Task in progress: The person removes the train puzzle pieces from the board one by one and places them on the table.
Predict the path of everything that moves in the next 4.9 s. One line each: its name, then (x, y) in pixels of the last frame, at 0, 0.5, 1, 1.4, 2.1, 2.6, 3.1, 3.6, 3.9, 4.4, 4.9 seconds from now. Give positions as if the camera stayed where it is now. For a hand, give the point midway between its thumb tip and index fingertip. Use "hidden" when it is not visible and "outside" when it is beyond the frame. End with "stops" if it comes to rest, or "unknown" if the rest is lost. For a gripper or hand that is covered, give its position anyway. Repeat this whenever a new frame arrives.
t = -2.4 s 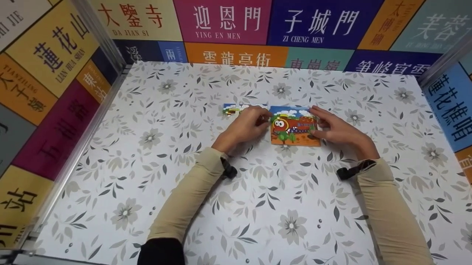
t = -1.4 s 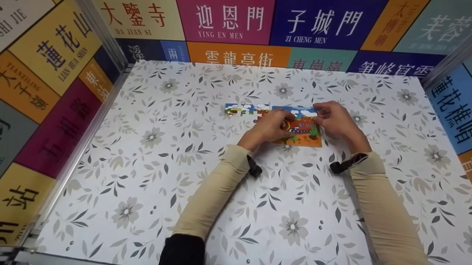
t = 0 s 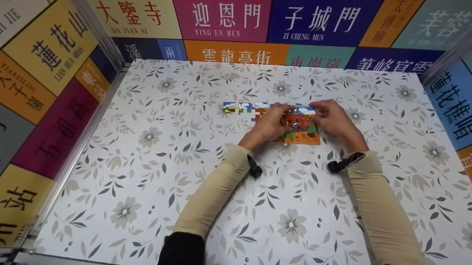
red train body puzzle piece: (294, 122) (293, 121) (291, 120) (284, 111) (268, 106) (252, 109) (245, 111) (245, 119) stops
left hand: (298, 116) (299, 116) (298, 115) (288, 106) (272, 104) (257, 104) (249, 107) (249, 116) stops

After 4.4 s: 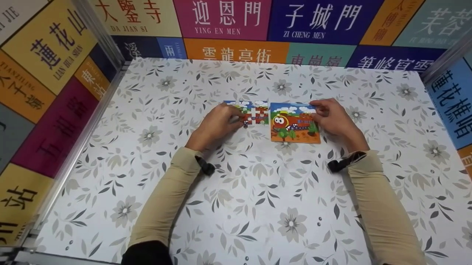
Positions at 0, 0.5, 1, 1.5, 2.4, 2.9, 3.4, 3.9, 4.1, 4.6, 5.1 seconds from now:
left hand: (248, 117) (248, 116) (259, 112) (277, 118) (284, 120) (288, 119) (288, 119) (289, 119) (290, 117) (290, 120) (290, 121)

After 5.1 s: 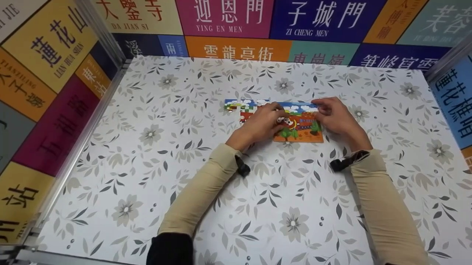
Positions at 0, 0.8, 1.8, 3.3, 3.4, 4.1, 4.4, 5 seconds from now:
train face puzzle piece: (286, 121) (288, 124) (284, 121) (260, 108) (256, 108) (236, 109) (233, 110) (229, 116)
left hand: (292, 120) (294, 122) (292, 120) (263, 105) (260, 106) (238, 105) (234, 106) (232, 114)

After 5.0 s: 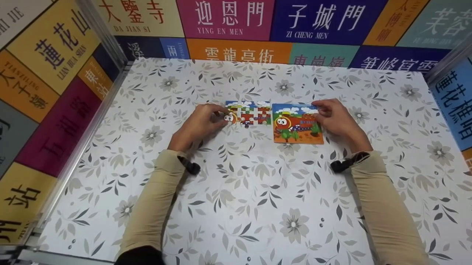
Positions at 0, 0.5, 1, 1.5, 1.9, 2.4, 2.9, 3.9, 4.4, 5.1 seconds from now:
left hand: (233, 116) (233, 116) (234, 116) (247, 115) (262, 118) (288, 126) (312, 130) (317, 128) (318, 129) (320, 122)

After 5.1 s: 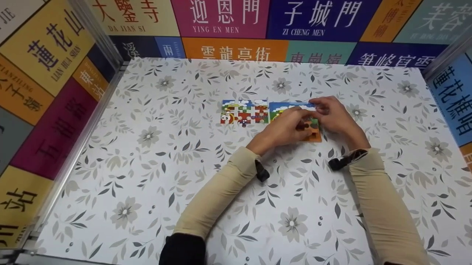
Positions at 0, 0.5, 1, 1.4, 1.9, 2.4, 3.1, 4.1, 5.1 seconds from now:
orange corner puzzle piece with cactus: (310, 127) (296, 116) (278, 114) (265, 119) (259, 128) (261, 130) (262, 131) hidden hidden
left hand: (317, 120) (303, 109) (284, 108) (271, 113) (267, 123) (267, 127) (268, 130) (288, 132) (303, 127)

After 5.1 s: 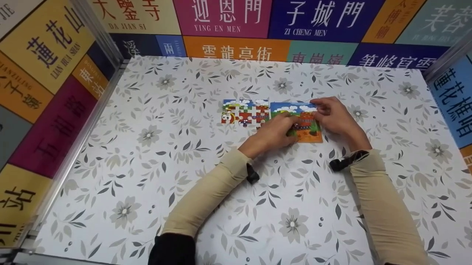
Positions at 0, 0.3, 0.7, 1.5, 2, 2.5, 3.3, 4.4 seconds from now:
orange bottom-edge puzzle piece with train wheels: (299, 135) (299, 135) (299, 135) (298, 134) (297, 134) (296, 134) (294, 132) (273, 125)
left hand: (304, 127) (303, 126) (304, 127) (304, 129) (305, 131) (304, 134) (305, 128) (286, 120)

